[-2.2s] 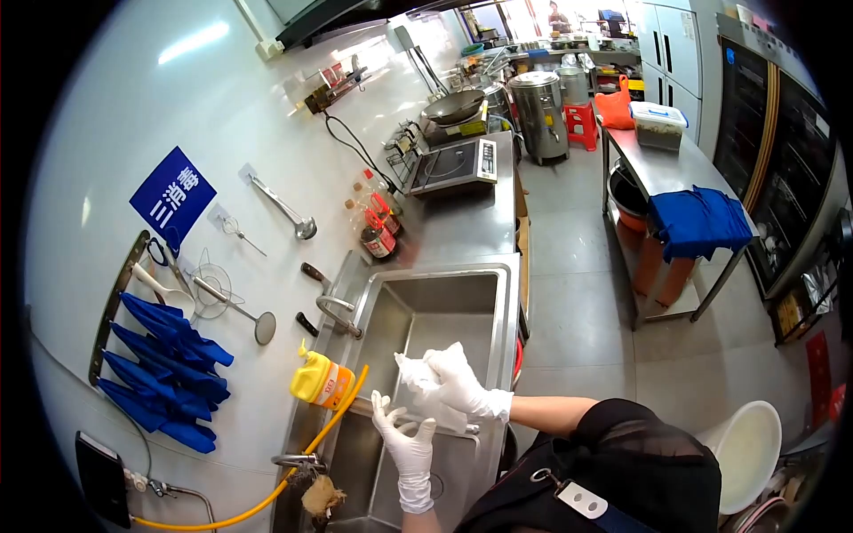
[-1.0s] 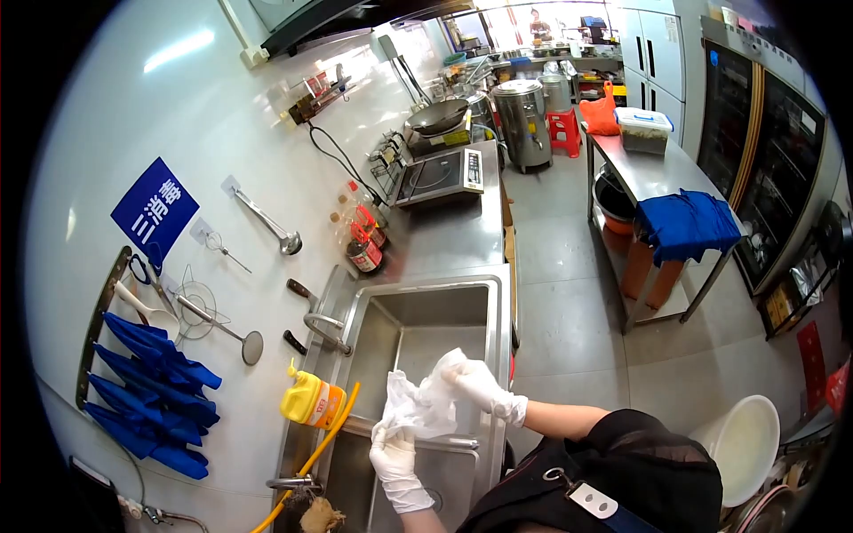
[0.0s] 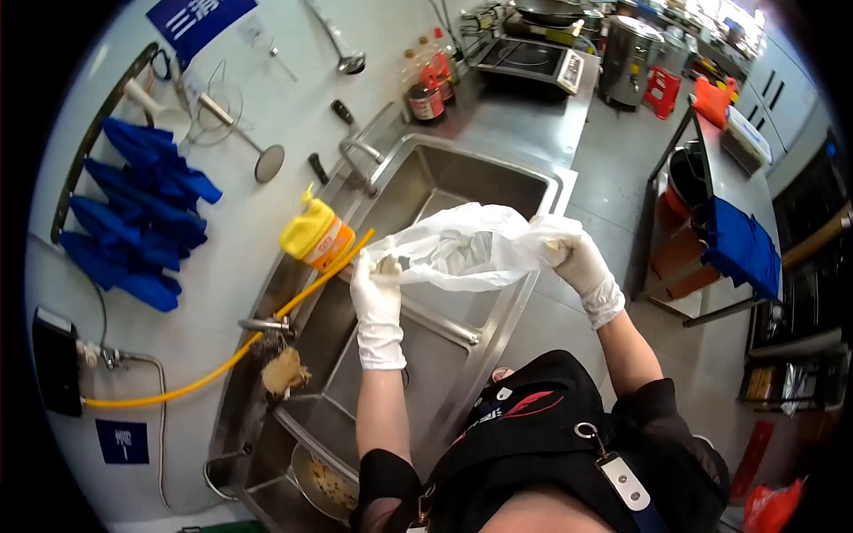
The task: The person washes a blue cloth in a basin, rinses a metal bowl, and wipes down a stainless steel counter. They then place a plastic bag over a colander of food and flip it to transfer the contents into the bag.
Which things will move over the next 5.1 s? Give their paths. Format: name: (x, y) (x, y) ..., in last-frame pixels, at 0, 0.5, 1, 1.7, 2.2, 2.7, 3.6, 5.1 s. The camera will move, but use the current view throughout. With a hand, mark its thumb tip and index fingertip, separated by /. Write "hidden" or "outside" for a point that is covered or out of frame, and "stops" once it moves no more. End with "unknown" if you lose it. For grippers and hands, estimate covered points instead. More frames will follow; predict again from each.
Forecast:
white plastic bag: (467, 248) (464, 278) (473, 268) (468, 234) (490, 230) (486, 229) (486, 256) (340, 476)
left hand: (358, 252)/(372, 246) (429, 279)/(408, 257) (430, 263)/(418, 253) (408, 244)/(407, 232) (429, 217)/(439, 216) (383, 213)/(404, 200) (412, 226)/(434, 219) (343, 523)/(322, 512)
right hand: (540, 249)/(534, 223) (506, 273)/(507, 266) (508, 235)/(512, 220) (519, 218)/(516, 216) (536, 214)/(527, 209) (551, 223)/(539, 220) (546, 257)/(548, 229) (332, 426)/(325, 431)

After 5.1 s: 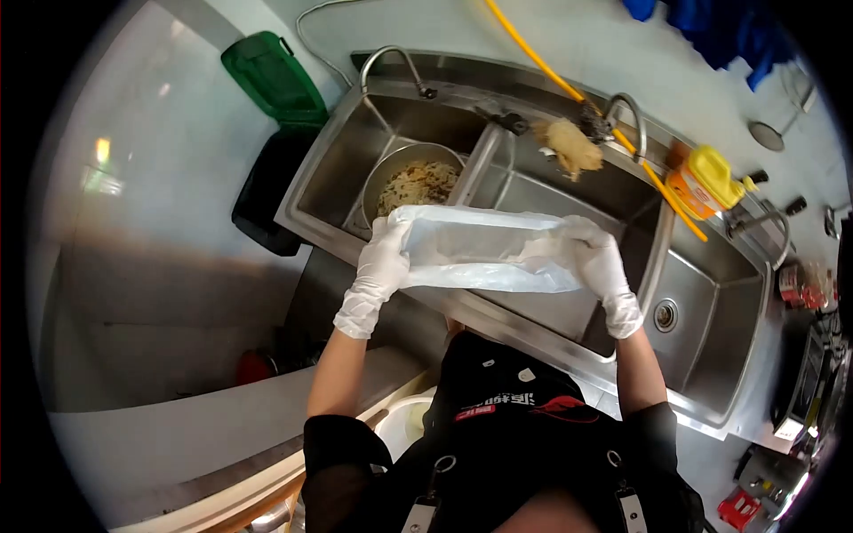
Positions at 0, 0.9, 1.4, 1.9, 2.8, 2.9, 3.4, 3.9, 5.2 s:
white plastic bag: (486, 249) (409, 249) (409, 238) (420, 227) (374, 236) (377, 241) (373, 203) (381, 184) (378, 179)
large steel mesh colander: (413, 184) (413, 184) (407, 170) (408, 171) (392, 148) (398, 145) (375, 108) (378, 99) (373, 100)
pile of noodle and vegetable scraps: (417, 188) (417, 188) (406, 176) (406, 178) (391, 160) (395, 158) (374, 120) (382, 126) (375, 143)
left hand: (401, 250)/(409, 219) (382, 236)/(382, 239) (379, 231)/(376, 236) (387, 221)/(388, 227) (338, 207)/(341, 213) (337, 209)/(339, 214) (325, 181)/(328, 184) (335, 182)/(340, 176) (326, 192)/(332, 190)
right hand: (566, 242)/(557, 233) (429, 227)/(438, 230) (443, 226)/(446, 228) (447, 186)/(462, 199) (444, 203)/(448, 213) (453, 207)/(456, 216) (441, 148)/(446, 159) (444, 136)/(446, 136) (429, 135)/(431, 133)

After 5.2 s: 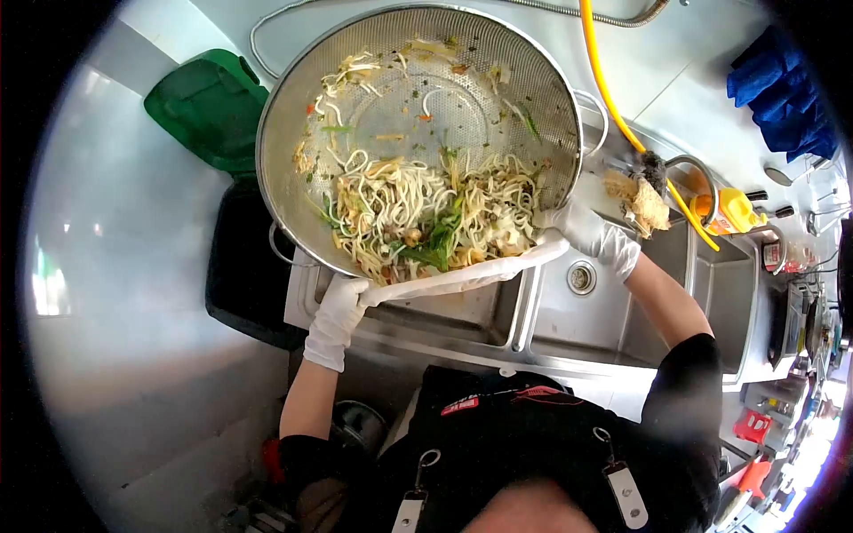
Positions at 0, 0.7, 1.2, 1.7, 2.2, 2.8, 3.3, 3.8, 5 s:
white plastic bag: (464, 277) (459, 270) (448, 266) (458, 277) (471, 295) (465, 297) (468, 295) (477, 299) (476, 289)
large steel mesh colander: (420, 144) (417, 149) (439, 153) (453, 182) (463, 210) (436, 212) (439, 213) (470, 217) (457, 222)
pile of noodle and vegetable scraps: (433, 213) (430, 210) (431, 210) (442, 231) (459, 254) (454, 259) (458, 259) (473, 257) (490, 279)
left hand: (370, 291)/(378, 285) (373, 281)/(381, 266) (367, 273)/(376, 258) (389, 275)/(398, 278) (415, 283)/(415, 271) (394, 296)/(396, 303) (402, 297)/(401, 299) (411, 289)/(416, 286) (409, 273)/(413, 262)
right hand: (536, 218)/(531, 209) (528, 208)/(520, 188) (521, 210)/(521, 194) (531, 229)/(528, 214) (532, 249)/(532, 235) (523, 247)/(524, 229) (532, 241)/(532, 228) (540, 251)/(542, 237) (543, 254)/(547, 242)

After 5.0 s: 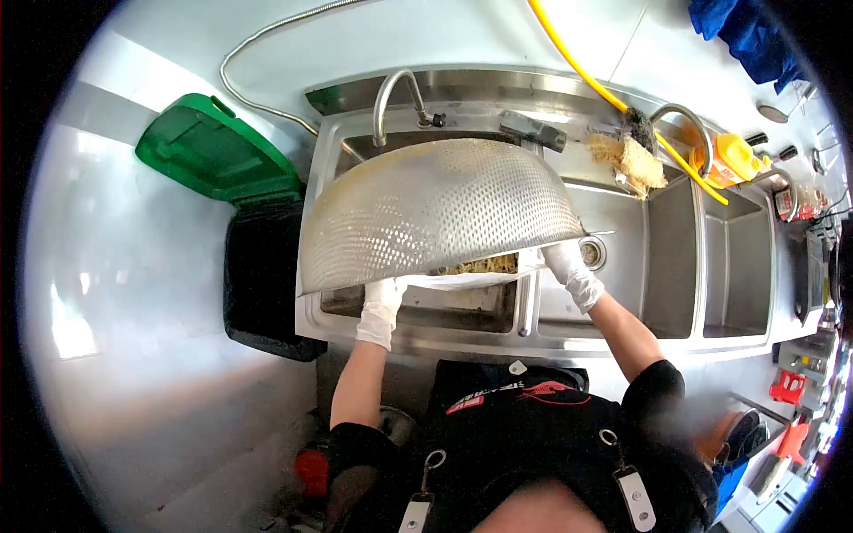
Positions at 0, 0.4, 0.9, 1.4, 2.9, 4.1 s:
white plastic bag: (469, 277) (461, 283) (470, 309) (469, 310) (457, 322) (442, 324)
large steel mesh colander: (440, 213) (412, 157) (423, 168) (405, 149) (395, 122) (395, 108)
pile of noodle and vegetable scraps: (482, 265) (500, 264) (523, 288) (511, 285) (496, 293) (471, 297)
left hand: (404, 271)/(406, 259) (373, 270)/(367, 261) (349, 297)/(343, 290) (357, 294)/(348, 282) (328, 269)/(305, 250) (331, 268)/(319, 253)
right hand: (531, 231)/(534, 218) (536, 220)/(536, 209) (560, 255)/(560, 237) (555, 240)/(546, 217) (580, 234)/(565, 222) (456, 25)/outside

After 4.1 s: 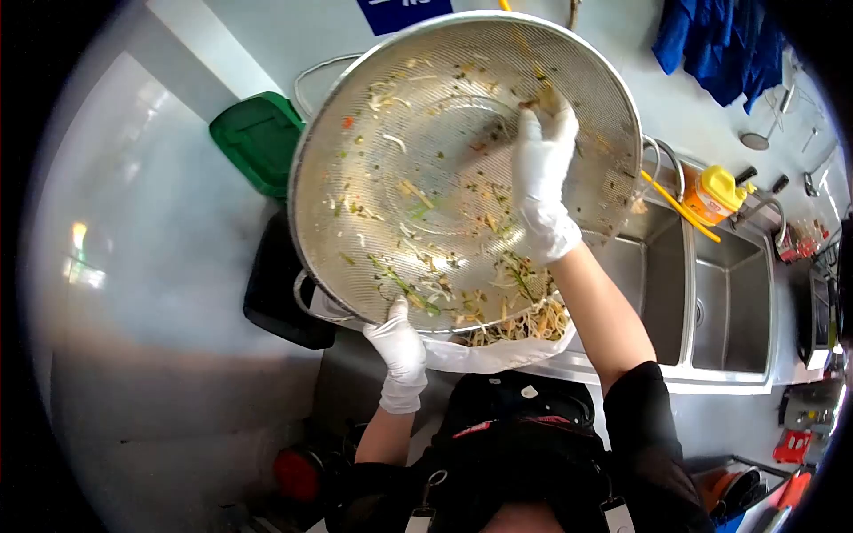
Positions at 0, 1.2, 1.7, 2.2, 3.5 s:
pile of noodle and vegetable scraps: (520, 324) (508, 326) (508, 328) (516, 325) (498, 319)
right hand: (523, 114)/(547, 95) (421, 222)/(380, 199) (450, 305)/(434, 299) (457, 257)/(422, 239) (495, 285)/(491, 273)

